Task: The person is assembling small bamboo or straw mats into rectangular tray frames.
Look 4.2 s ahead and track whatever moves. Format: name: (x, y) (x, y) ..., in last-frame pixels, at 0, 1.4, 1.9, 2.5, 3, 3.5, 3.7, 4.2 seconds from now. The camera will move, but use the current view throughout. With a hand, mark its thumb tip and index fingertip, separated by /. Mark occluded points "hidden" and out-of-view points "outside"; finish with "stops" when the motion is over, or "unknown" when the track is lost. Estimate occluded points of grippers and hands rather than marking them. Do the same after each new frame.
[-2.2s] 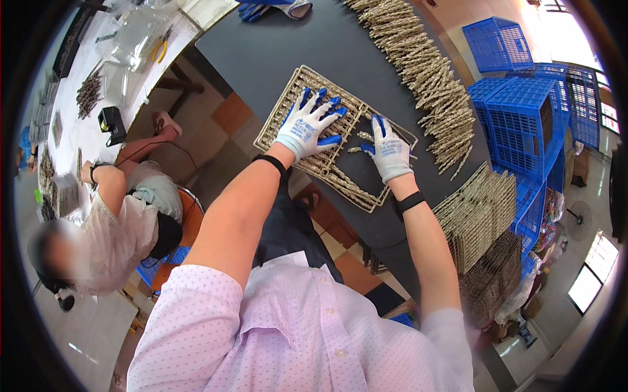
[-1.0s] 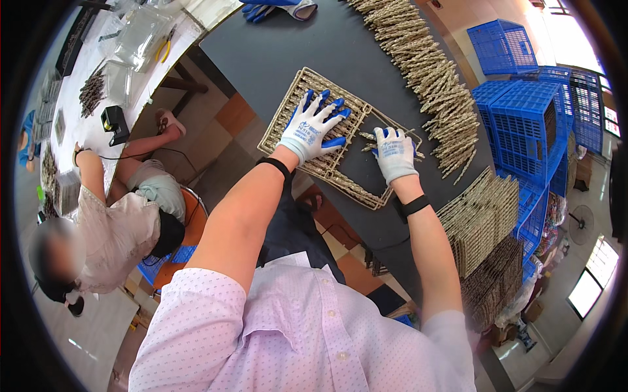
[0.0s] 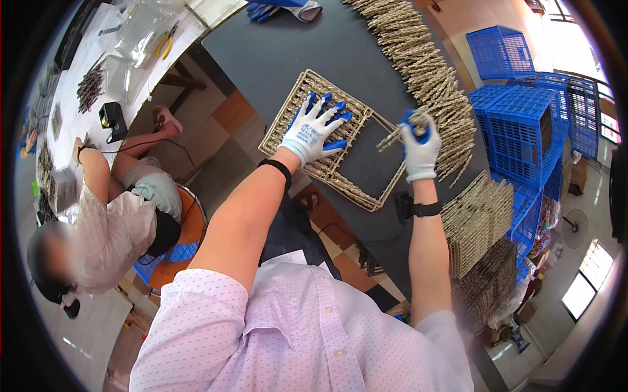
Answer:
rectangular woven straw tray frame: (339, 138) (339, 138) (339, 138) (346, 139) (370, 146) (368, 126) (371, 139) (374, 125)
twisted straw stick: (350, 188) (350, 188) (351, 194) (362, 198) hidden hidden hidden hidden
left hand: (343, 144)/(349, 114) (342, 146)/(348, 117) (338, 139)/(343, 108) (296, 125)/(295, 119) (308, 122)/(308, 105) (304, 108)/(306, 93) (306, 117)/(312, 100) (301, 118)/(303, 102)
right hand: (404, 122)/(409, 113) (343, 202)/(355, 179) (348, 197)/(349, 179) (352, 194)/(353, 177) (340, 191)/(342, 184) (348, 183)/(356, 169) (348, 194)/(346, 175) (361, 185)/(366, 173)

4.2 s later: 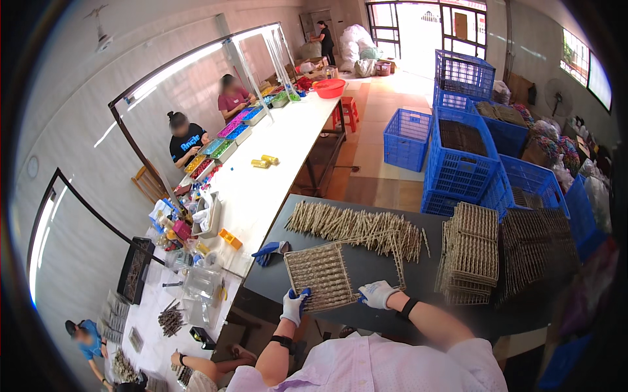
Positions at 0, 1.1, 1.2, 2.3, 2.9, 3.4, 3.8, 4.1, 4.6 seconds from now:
right hand: (362, 301)/(364, 295) (356, 309)/(357, 298) (356, 310)/(358, 299) (355, 298)/(353, 294) (356, 302)/(357, 298) (352, 297)/(350, 288) (355, 301)/(352, 297) stops

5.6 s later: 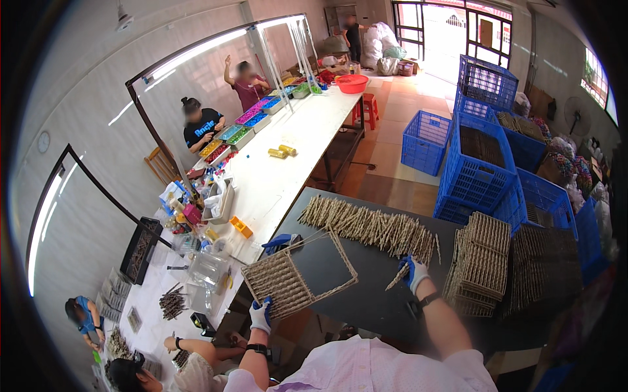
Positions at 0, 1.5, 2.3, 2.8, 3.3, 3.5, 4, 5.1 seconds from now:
rectangular woven straw tray frame: (299, 273) (309, 290) stops
twisted straw stick: (400, 274) (409, 291) (403, 291) (403, 291) (401, 292) stops
right hand: (410, 256)/(408, 256) (403, 294)/(408, 286) (397, 295)/(402, 287) (397, 295)/(401, 286) (396, 295)/(400, 287) stops

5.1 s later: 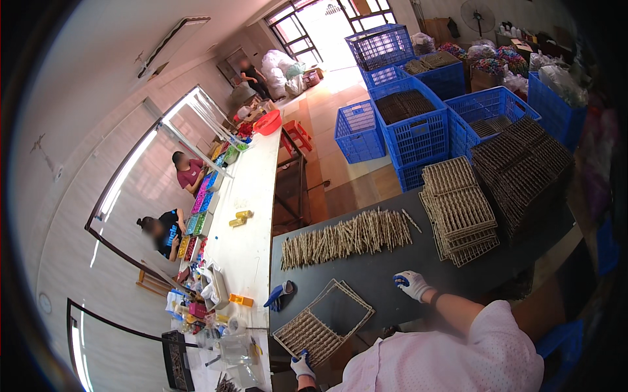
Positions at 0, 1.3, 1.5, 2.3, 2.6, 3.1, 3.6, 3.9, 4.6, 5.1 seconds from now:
twisted straw stick: (400, 280) (420, 271) (420, 276) (430, 269) (436, 268) (440, 266) (443, 270) (442, 271) (447, 270) (449, 269)
left hand: (305, 350)/(296, 352) (312, 351)/(303, 355) (314, 351)/(305, 353) (316, 352)/(310, 353) stops
right hand: (398, 287)/(396, 277) (416, 276)/(416, 266) (416, 280)/(415, 271) (427, 273)/(428, 264) (432, 271)/(435, 261) (436, 270)/(440, 261) (439, 273)/(443, 264) (437, 275)/(440, 265) (441, 275)/(447, 266) (442, 275)/(447, 268)

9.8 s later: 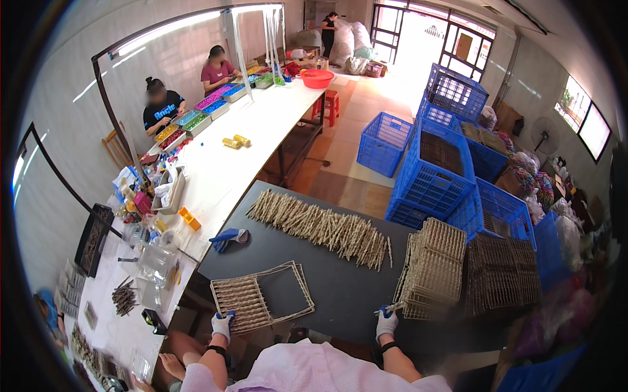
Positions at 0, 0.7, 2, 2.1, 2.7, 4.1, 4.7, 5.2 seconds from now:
rectangular woven straw tray frame: (262, 298) (273, 304) (293, 267) (302, 273) (336, 286) (365, 302) (346, 311) (341, 312)
twisted straw stick: (391, 309) (318, 235) hidden hidden hidden hidden hidden hidden
left hand: (232, 312)/(228, 310) (244, 321)/(241, 319) (277, 263)/(278, 251) (294, 260)/(298, 254) (340, 271)/(341, 270) (335, 308)/(334, 296) (350, 311)/(347, 307) (348, 310)/(343, 305)
right hand: (380, 309)/(386, 307) (315, 229)/(317, 231) (312, 271)/(315, 239) (317, 278)/(325, 253) (347, 281)/(350, 271) (403, 313)/(401, 310) (383, 319)/(379, 317) (376, 320)/(374, 319)

